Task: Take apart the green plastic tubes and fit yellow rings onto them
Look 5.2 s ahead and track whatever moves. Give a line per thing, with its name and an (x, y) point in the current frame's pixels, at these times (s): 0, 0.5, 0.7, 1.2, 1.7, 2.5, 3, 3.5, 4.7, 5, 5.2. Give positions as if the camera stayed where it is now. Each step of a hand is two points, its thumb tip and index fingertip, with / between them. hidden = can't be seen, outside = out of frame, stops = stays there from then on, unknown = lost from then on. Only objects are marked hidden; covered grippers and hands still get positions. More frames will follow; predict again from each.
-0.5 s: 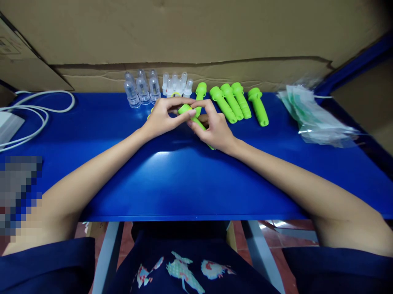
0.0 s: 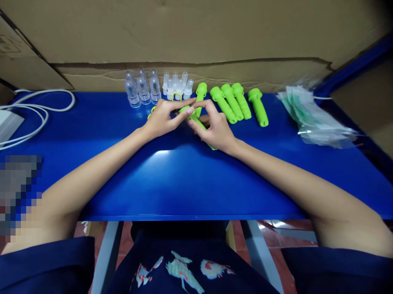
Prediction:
left hand: (196, 113)/(198, 102) (195, 105)/(197, 108) (196, 104)/(197, 107) (196, 106)/(193, 110) (194, 111)/(191, 112) (196, 111)/(192, 109) (195, 111)/(191, 110) (194, 109)/(191, 112) (195, 109)/(192, 113) (197, 116)/(194, 109) (196, 113)/(193, 111)

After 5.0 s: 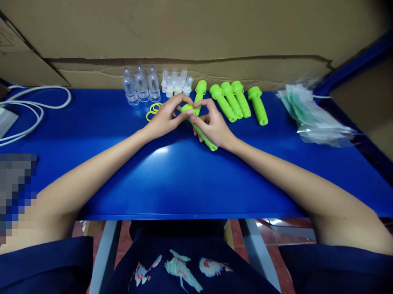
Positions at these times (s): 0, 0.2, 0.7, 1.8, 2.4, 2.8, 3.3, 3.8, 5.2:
left hand: (197, 114)/(193, 107) (195, 111)/(192, 109) (193, 111)/(192, 106) (193, 110)/(193, 107) (193, 111)/(192, 108) (193, 112)/(191, 109) (193, 111)/(193, 107) (192, 111)/(191, 109) (172, 115)/(174, 106)
right hand: (186, 117)/(192, 109) (186, 117)/(192, 110) (186, 117)/(192, 110) (189, 116)/(195, 111) (190, 116)/(193, 110) (189, 117)/(193, 112) (190, 115)/(193, 110) (192, 115)/(191, 112) (190, 110)/(192, 113)

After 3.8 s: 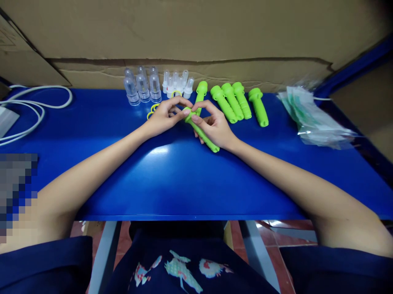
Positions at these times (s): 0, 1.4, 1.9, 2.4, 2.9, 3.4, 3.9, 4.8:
green plastic tube: (201, 131) (200, 129) (198, 129) (199, 129) (203, 128) (191, 113) (184, 105) (182, 113)
yellow ring: (190, 114) (190, 112) (188, 113) (189, 113) (196, 111) (179, 101) (167, 95) (170, 105)
left hand: (193, 112)/(192, 109) (173, 115)/(175, 107) unknown
right hand: (193, 115)/(192, 113) (191, 111)/(193, 114) (189, 113)/(190, 113) (190, 112)/(190, 112) (194, 107)/(193, 106) (194, 107)/(197, 104) (191, 110)/(194, 107) (189, 113)/(189, 114)

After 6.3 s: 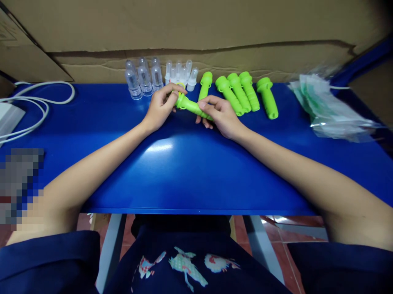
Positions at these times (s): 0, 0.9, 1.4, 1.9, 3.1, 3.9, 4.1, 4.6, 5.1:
left hand: (180, 89)/(187, 94) (183, 88)/(186, 100) (188, 93)/(188, 97) (181, 89)/(187, 92) (185, 96)/(190, 96) (186, 99)/(189, 95) (186, 102)/(190, 97) (186, 97)/(191, 100) (188, 98)/(191, 100)

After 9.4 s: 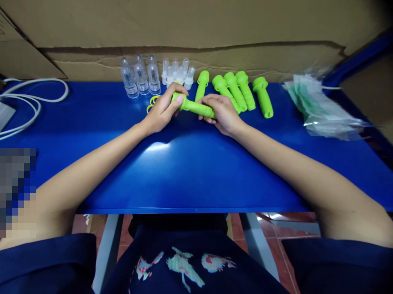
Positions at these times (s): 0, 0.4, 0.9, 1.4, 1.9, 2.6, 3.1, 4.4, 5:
left hand: (181, 99)/(187, 99) (187, 103)/(188, 97) (182, 101)/(188, 98) (189, 103)/(187, 99) (180, 109)/(185, 91) (183, 102)/(187, 93) (184, 102)/(186, 94) (183, 103)/(186, 100) (185, 101)/(187, 99)

